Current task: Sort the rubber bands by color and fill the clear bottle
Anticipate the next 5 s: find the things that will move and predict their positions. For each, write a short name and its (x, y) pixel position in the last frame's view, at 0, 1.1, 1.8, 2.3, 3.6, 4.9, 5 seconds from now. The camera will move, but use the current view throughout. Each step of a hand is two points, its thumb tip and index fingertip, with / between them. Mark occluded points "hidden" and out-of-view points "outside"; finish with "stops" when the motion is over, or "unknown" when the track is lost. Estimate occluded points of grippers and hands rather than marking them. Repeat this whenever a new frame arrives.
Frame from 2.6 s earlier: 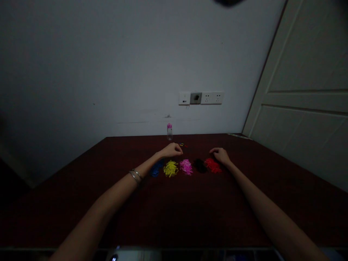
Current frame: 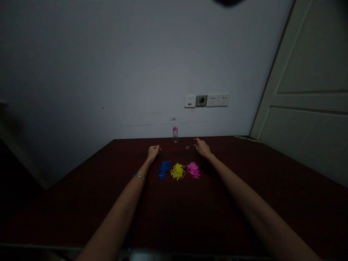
left hand: (159, 145)/(161, 150) (159, 145)/(161, 150) (160, 147)/(161, 151) (163, 149)/(163, 151) (186, 147)/(186, 148) (179, 147)/(179, 147) (178, 151)/(179, 151)
right hand: (195, 145)/(194, 141) (220, 157)/(216, 150) (228, 157)/(228, 152) (229, 159)/(229, 156) stops

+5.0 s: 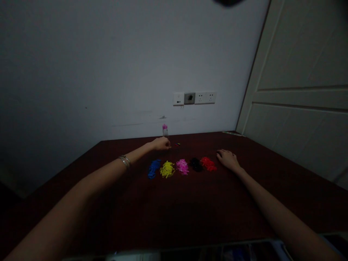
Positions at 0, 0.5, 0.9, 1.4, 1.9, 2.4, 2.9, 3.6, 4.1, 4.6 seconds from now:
yellow rubber band: (171, 148) (168, 163) hidden hidden hidden hidden hidden hidden hidden hidden
left hand: (167, 149)/(169, 149) (164, 163)/(167, 165) (159, 152)/(159, 154) (152, 146)/(154, 150) (152, 147)/(154, 151) stops
right hand: (217, 154)/(217, 152) (218, 154)/(217, 152) (218, 154)/(217, 152) (218, 154)/(218, 152) (218, 153)/(218, 151) (187, 145)/(186, 144) (174, 147)/(174, 145) (179, 146)/(178, 147) (182, 147)/(179, 147) (184, 142)/(181, 138)

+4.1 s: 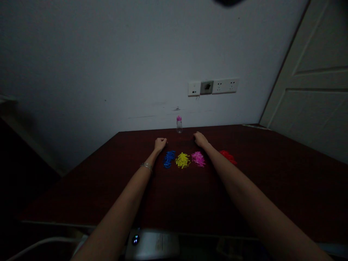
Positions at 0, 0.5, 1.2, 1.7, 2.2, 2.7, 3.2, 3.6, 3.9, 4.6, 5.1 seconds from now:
yellow rubber band: (194, 137) (197, 136) (205, 139) (201, 146) (187, 157) hidden hidden hidden hidden hidden hidden
red rubber band: hidden hidden hidden hidden hidden (189, 139) (189, 139) (189, 139) (189, 139) (191, 138) (200, 136)
left hand: (166, 140)/(167, 144) (165, 140)/(167, 144) (165, 140)/(167, 143) (165, 140)/(167, 143) (165, 140)/(167, 143) (165, 140)/(167, 143) (173, 141)/(173, 142) (187, 140)/(185, 138) (188, 139)/(190, 136) (191, 136)/(190, 137) (202, 136)/(200, 137)
right hand: (196, 139)/(193, 139) (198, 134)/(195, 130) (207, 140)/(204, 133) (202, 146)/(198, 137) (189, 158)/(181, 151) (223, 139)/(217, 134) (236, 146)/(231, 145) (235, 147)/(230, 146) stops

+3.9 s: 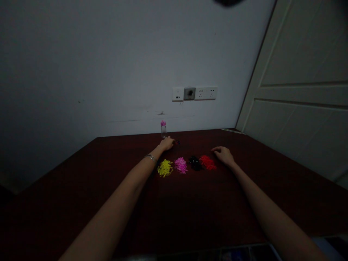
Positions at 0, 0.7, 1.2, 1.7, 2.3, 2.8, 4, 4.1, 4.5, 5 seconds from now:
red rubber band: (175, 144) (175, 143) (184, 142) (208, 157) hidden hidden hidden hidden hidden hidden
left hand: (173, 144)/(175, 141) (175, 141)/(175, 142) (186, 142)/(184, 142) (207, 158)/(209, 157) (156, 135)/(158, 139) (144, 137)/(148, 141) (147, 139)/(151, 144) stops
right hand: (216, 152)/(212, 151) (215, 152)/(211, 151) (215, 152)/(211, 151) (215, 152)/(211, 151) (214, 152)/(211, 151) (212, 150)/(208, 148) (178, 143)/(179, 144) (179, 143)/(179, 144) (180, 141)/(180, 142) (198, 150)/(197, 150)

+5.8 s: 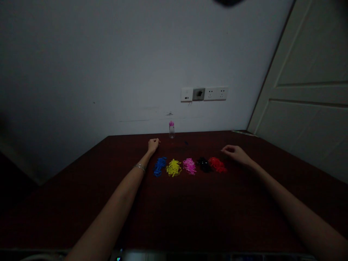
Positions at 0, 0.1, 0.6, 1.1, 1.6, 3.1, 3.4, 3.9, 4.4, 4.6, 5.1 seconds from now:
blue rubber band: (184, 146) (184, 146) (184, 146) (187, 145) (187, 146) (166, 149) (158, 151) (157, 155) (161, 154) (160, 157) (160, 161)
left hand: (158, 139)/(161, 143) (160, 140)/(162, 143) (180, 146)/(179, 145) (188, 145)/(186, 145) (187, 144)/(186, 145) (166, 148)/(166, 148) (156, 151)/(157, 152) (155, 155)/(156, 153) (159, 152)/(160, 151) (160, 152)/(160, 150) (162, 156)/(161, 153)

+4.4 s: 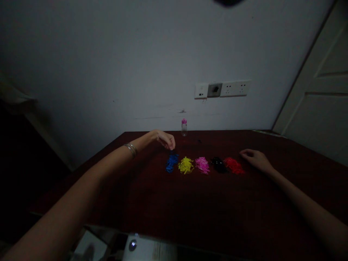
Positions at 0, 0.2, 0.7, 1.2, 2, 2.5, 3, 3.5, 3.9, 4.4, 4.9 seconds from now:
black rubber band: (199, 141) (199, 141) (199, 141) (199, 141) (199, 141) (201, 142) (203, 141) (211, 141) (223, 156) (222, 161) hidden
left hand: (171, 149)/(172, 147) (172, 148)/(172, 147) (173, 152)/(173, 150) (168, 141)/(167, 144) (168, 142)/(167, 145) (169, 143)/(167, 145) (169, 143)/(168, 145) (169, 143)/(168, 145) (169, 143)/(168, 145) (169, 143)/(168, 145) (184, 142)/(182, 143)
right hand: (241, 154)/(240, 155) (241, 154)/(240, 155) (242, 155)/(240, 155) (241, 154)/(240, 155) (215, 143)/(214, 142) (202, 142)/(201, 139) (204, 141)/(202, 137) (212, 141)/(210, 134) (224, 154)/(221, 148) (224, 161)/(220, 154) (240, 152)/(238, 149)

